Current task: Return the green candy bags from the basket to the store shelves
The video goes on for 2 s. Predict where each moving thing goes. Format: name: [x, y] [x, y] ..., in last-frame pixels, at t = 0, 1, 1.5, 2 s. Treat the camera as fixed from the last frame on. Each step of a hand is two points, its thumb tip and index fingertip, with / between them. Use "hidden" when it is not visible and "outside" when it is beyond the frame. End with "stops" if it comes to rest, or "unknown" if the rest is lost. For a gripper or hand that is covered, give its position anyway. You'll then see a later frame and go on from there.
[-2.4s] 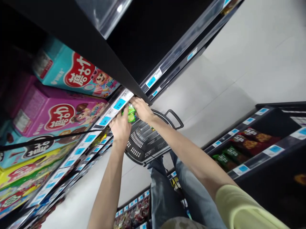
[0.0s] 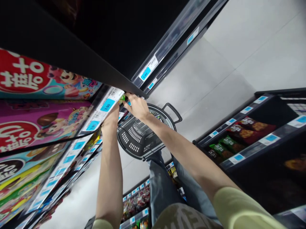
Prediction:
left hand: [112, 102]/[115, 100] [155, 131]/[155, 115] [169, 184]/[174, 181] [178, 188]/[172, 181]
right hand: [125, 100]/[124, 94] [172, 142]/[170, 141] [169, 133]/[167, 132] [165, 151]/[164, 145]

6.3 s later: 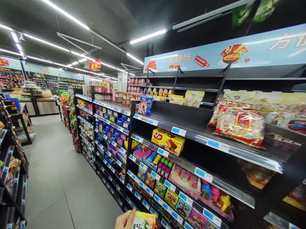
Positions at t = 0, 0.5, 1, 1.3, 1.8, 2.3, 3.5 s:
yellow-orange candy bag: hidden [149, 209] [151, 206] [147, 206] [157, 212] [156, 225] outside

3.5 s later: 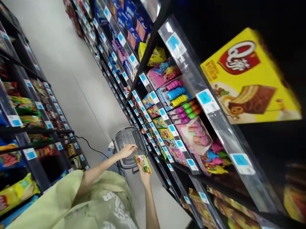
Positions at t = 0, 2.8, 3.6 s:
purple candy bag: hidden [129, 145] [126, 150]
left hand: [136, 147]/[138, 149] [116, 157]/[117, 155] [117, 156]/[118, 156]
right hand: [138, 164]/[139, 161] [130, 152]/[130, 149] [128, 151]/[127, 151]

